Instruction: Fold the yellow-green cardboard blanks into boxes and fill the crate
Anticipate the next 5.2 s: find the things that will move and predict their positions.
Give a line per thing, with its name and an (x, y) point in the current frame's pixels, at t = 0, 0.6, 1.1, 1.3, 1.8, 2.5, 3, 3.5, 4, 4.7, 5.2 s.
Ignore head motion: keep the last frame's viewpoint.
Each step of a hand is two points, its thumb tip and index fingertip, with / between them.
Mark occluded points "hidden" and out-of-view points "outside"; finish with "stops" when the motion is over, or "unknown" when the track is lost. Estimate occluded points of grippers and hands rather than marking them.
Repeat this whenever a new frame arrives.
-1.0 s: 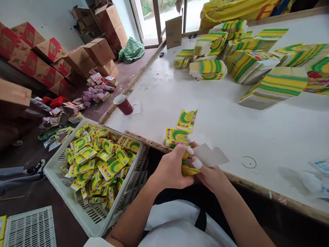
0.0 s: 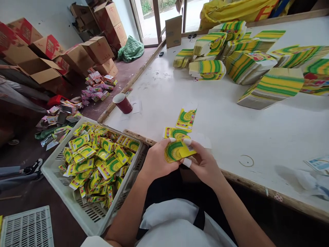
yellow-green cardboard box: (179, 150) (89, 155) stops
yellow-green cardboard box: (177, 133) (178, 133) (174, 139) (161, 149) (172, 144) (183, 158) (183, 153) (178, 154) hidden hidden hidden
yellow-green cardboard box: hidden hidden hidden (176, 133) (176, 133) (176, 133) (176, 133) (176, 133) (176, 134) (179, 131) (164, 146)
left hand: (182, 160)/(176, 143) (146, 137)/(147, 134) (157, 145)/(159, 135) (150, 141)/(162, 137) (163, 142)/(166, 137) (188, 169)/(184, 146) (186, 166)/(180, 144) (181, 164)/(177, 146) (96, 161)/(118, 139) (149, 142)/(151, 136) (152, 142)/(168, 139)
right hand: (183, 157)/(183, 140) (193, 145)/(187, 134) (181, 154)/(186, 136) (166, 172)/(169, 150) (191, 151)/(188, 148) (184, 149)/(178, 136) (187, 150)/(184, 133) (185, 160)/(177, 159) (191, 142)/(187, 135) (190, 144)/(193, 133) (171, 163)/(174, 150)

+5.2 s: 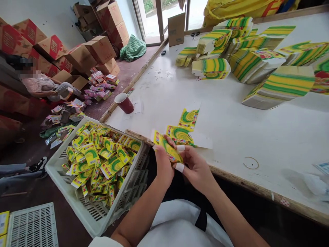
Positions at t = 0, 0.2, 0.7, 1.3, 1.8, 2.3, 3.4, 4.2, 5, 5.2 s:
yellow-green cardboard box: (167, 147) (179, 145) (183, 151) (180, 150) (176, 154) (148, 141) hidden hidden hidden hidden
yellow-green cardboard box: (180, 134) (180, 134) (180, 134) (180, 134) (180, 134) (180, 134) (172, 146) (189, 156) (186, 154) (186, 157)
left hand: (154, 143)/(170, 140) (172, 142)/(172, 139) (188, 163)/(180, 146) (186, 159)/(183, 142) (176, 162)/(174, 143) (155, 146)/(145, 134) unknown
right hand: (173, 165)/(177, 151) (184, 156)/(185, 152) (191, 155)/(184, 146) (180, 158)/(175, 140) (184, 158)/(176, 158) (180, 152)/(183, 132) (175, 161)/(177, 148) (196, 150)/(201, 129) (186, 161)/(180, 140) (190, 157)/(180, 144)

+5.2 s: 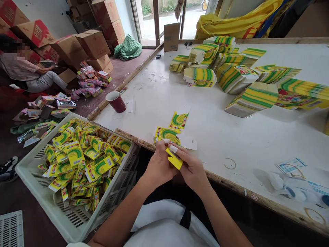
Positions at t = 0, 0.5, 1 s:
yellow-green cardboard box: (174, 157) (170, 154) (92, 148)
left hand: (177, 163)/(171, 144) (168, 166)/(167, 147) (102, 151)/(111, 139)
right hand: (177, 157)/(169, 145) (177, 161)/(170, 156) (182, 146)/(182, 135)

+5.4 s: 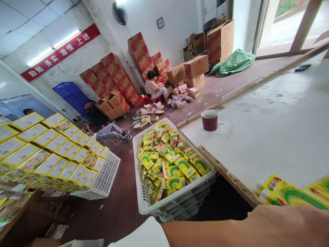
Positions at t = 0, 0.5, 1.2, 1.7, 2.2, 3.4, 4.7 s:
yellow-green cardboard box: hidden hidden outside (234, 188) (190, 162) stops
yellow-green cardboard box: hidden hidden (316, 198) (303, 198) outside outside outside

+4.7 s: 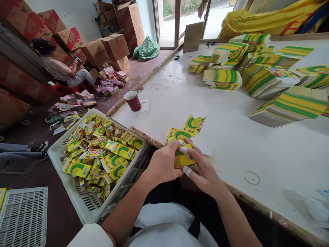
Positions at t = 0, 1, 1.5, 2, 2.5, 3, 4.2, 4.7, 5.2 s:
yellow-green cardboard box: (185, 156) (97, 143) stops
yellow-green cardboard box: (179, 135) (168, 147) (177, 144) (187, 156) (184, 159) (180, 152) (78, 149) stops
yellow-green cardboard box: hidden (181, 135) (181, 135) (181, 135) (181, 135) (181, 135) (182, 136) (167, 145) (176, 154)
left hand: (182, 169)/(181, 146) (162, 142)/(173, 137) (167, 142)/(166, 139) (189, 170)/(183, 147) (183, 165)/(181, 143) (178, 163)/(176, 146) (152, 141)/(156, 139) (168, 144)/(168, 139) (186, 167)/(170, 131)
right hand: (185, 166)/(179, 151) (177, 162)/(184, 146) (193, 154)/(188, 152) (196, 156)/(212, 135) (188, 162)/(183, 145) (188, 159)/(181, 150) (192, 149)/(195, 137) (176, 161)/(177, 154) (198, 156)/(187, 161)

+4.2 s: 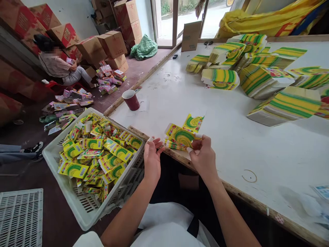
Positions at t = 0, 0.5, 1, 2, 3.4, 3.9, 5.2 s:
yellow-green cardboard box: (180, 135) (166, 145) (175, 154) (183, 152) hidden hidden hidden
yellow-green cardboard box: hidden (180, 136) (180, 136) (180, 136) (168, 150) (174, 147) (187, 162)
left hand: (151, 140)/(155, 138) (167, 144)/(167, 138) (186, 167)/(170, 131) (178, 162)/(176, 143) (165, 145)/(177, 139) (176, 154)/(169, 143) (186, 173)/(186, 154)
right hand: (191, 148)/(194, 137) (175, 161)/(177, 154) (197, 155)/(187, 160) (189, 156)/(181, 144) (174, 165)/(180, 165) (185, 158)/(187, 161) (192, 156)/(181, 142)

